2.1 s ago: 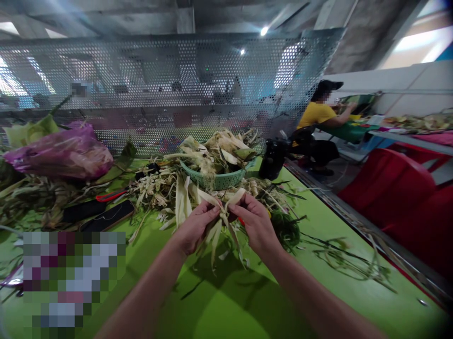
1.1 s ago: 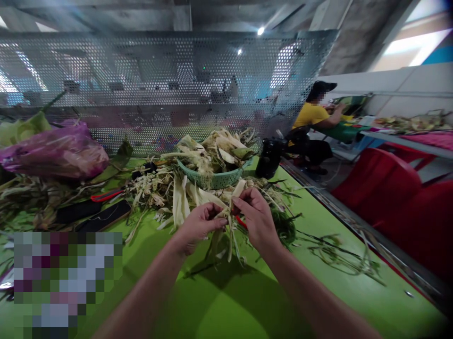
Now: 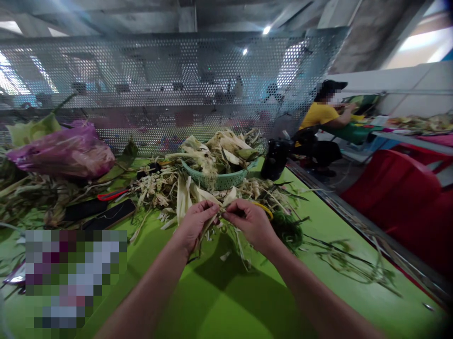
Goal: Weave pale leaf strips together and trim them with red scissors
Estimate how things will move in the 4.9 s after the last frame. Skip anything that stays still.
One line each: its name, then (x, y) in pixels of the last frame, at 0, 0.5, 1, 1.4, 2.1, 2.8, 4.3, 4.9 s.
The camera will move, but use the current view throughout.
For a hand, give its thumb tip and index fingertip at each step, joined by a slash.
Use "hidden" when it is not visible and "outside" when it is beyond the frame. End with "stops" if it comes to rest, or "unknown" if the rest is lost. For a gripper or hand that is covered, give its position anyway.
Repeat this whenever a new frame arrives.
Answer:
woven pale leaf strips: (221, 212) (222, 210) (229, 216) (231, 217) (224, 215) stops
left hand: (222, 207)/(217, 209) (223, 207)/(218, 208) (232, 221)/(230, 223) (234, 223)/(234, 224) (221, 214)/(227, 214) (224, 212)/(228, 214) (229, 215)/(227, 214) (227, 213)/(224, 217)
right hand: (224, 213)/(228, 217) (230, 210)/(231, 204) (232, 207)/(233, 208) (232, 205)/(234, 206) (227, 217)/(228, 208) (232, 209)/(231, 205) (230, 209)/(231, 211) (230, 208)/(227, 206)

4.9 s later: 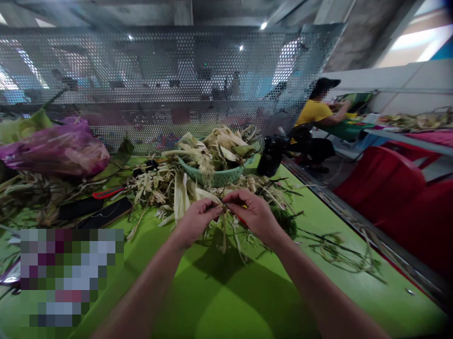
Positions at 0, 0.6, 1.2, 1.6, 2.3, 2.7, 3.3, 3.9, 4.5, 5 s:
woven pale leaf strips: (224, 209) (228, 213) (215, 202) (218, 205) (223, 207) (218, 205) (210, 203) (208, 203) (215, 200) (218, 200)
left hand: (224, 209)/(221, 213) (232, 220)/(234, 222) (211, 194)/(214, 198) (217, 199)/(214, 210) (226, 206)/(227, 207) (219, 201)/(219, 204) (211, 195)/(213, 195) (209, 194)/(212, 196) (213, 195)/(219, 200) (219, 203)/(221, 212)
right hand: (227, 204)/(224, 202) (224, 206)/(230, 209) (224, 202)/(224, 204) (221, 205)/(224, 207) (226, 202)/(225, 205) (229, 196)/(230, 195) (213, 212)/(214, 218) (215, 217)/(218, 223) (226, 199)/(227, 204) (226, 198)/(228, 203)

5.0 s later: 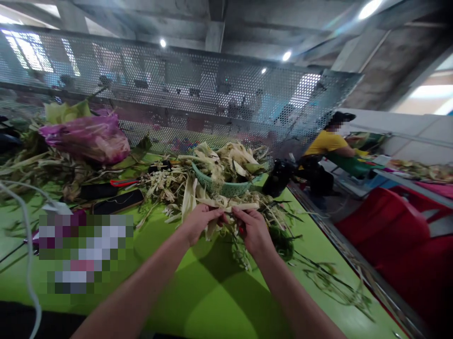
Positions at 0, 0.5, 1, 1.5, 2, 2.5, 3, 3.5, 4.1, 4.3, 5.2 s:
left hand: (229, 210)/(228, 219) (231, 214)/(230, 218) (229, 217)/(228, 221) (233, 225)/(232, 228) (222, 202)/(226, 209) (224, 204)/(225, 213) (223, 204)/(225, 213) (222, 203)/(222, 208) (221, 202)/(219, 205) (220, 202)/(220, 205) (230, 215)/(227, 211)
right hand: (234, 207)/(235, 212) (235, 208)/(233, 212) (233, 206)/(238, 214) (229, 211)/(231, 212) (235, 209)/(234, 209) (228, 212)/(231, 216) (230, 213)/(232, 213) (230, 212)/(231, 210) (221, 216)/(224, 223) (222, 216)/(224, 221) (231, 211)/(231, 211)

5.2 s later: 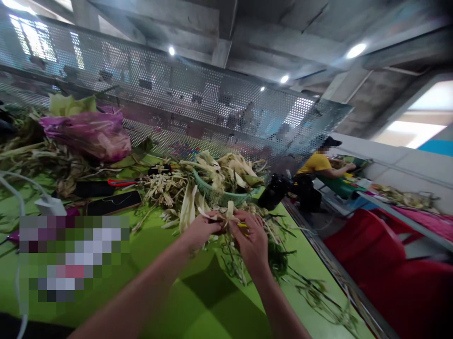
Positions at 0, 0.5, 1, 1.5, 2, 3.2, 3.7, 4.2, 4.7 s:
woven pale leaf strips: (229, 218) (227, 216) (219, 220) (218, 227) (228, 224) (227, 222) (225, 225) (229, 226) (234, 226)
left hand: (231, 226)/(228, 222) (229, 223)/(225, 216) (217, 220)/(217, 221) (223, 231)/(228, 229) (231, 231)/(235, 228) (227, 219)/(227, 224) (223, 222)/(221, 228) (234, 237)/(237, 236) (231, 233)/(232, 239)
right hand: (232, 222)/(232, 222) (231, 222)/(232, 222) (221, 242)/(221, 224) (226, 232)/(222, 225) (232, 224)/(233, 225) (233, 222)/(230, 221) (232, 226)/(231, 227) (229, 226)/(236, 226) (239, 221)/(238, 220)

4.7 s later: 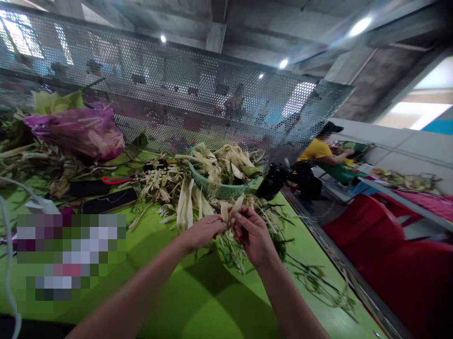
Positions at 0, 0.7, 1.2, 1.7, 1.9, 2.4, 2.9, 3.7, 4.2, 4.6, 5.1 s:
woven pale leaf strips: (229, 218) (224, 218) (221, 219) (221, 220) (219, 220) (219, 226) (217, 226) (220, 221) (217, 213) (210, 215) (217, 214)
left hand: (227, 225)/(228, 231) (221, 227)/(221, 230) (221, 228)/(218, 231) (219, 231)/(217, 232) (220, 230)/(215, 232) (221, 244)/(212, 242) (221, 244)/(209, 242) (222, 241)/(218, 238) (223, 219)/(219, 220) (214, 203)/(213, 207) (221, 209)/(223, 210)
right hand: (234, 213)/(234, 212) (225, 222)/(223, 222) (225, 221)/(224, 224) (224, 225)/(223, 230) (225, 226)/(219, 229) (225, 230)/(221, 234) (224, 232)/(215, 232) (229, 221)/(227, 217) (226, 222)/(225, 216) (213, 225)/(212, 222) (220, 220)/(219, 221)

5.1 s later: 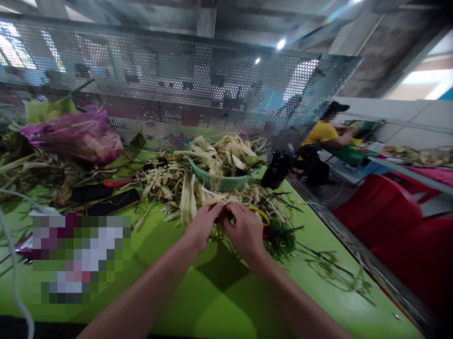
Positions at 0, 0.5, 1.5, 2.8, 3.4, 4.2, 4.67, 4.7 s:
woven pale leaf strips: (221, 207) (213, 206) (223, 206) (237, 217) (242, 217) (237, 214) (226, 208) (225, 207)
left hand: (225, 202)/(226, 203) (215, 194)/(217, 198) (223, 201)/(221, 206) (241, 222)/(245, 224) (244, 224)/(245, 231) (237, 214)/(236, 221) (226, 201)/(225, 205) (225, 201)/(224, 205)
right hand: (224, 213)/(224, 214) (219, 224)/(222, 230) (236, 203)/(234, 205) (233, 207)/(233, 203) (240, 201)/(239, 200) (239, 202)/(241, 209) (232, 209)/(235, 215) (231, 209)/(235, 215)

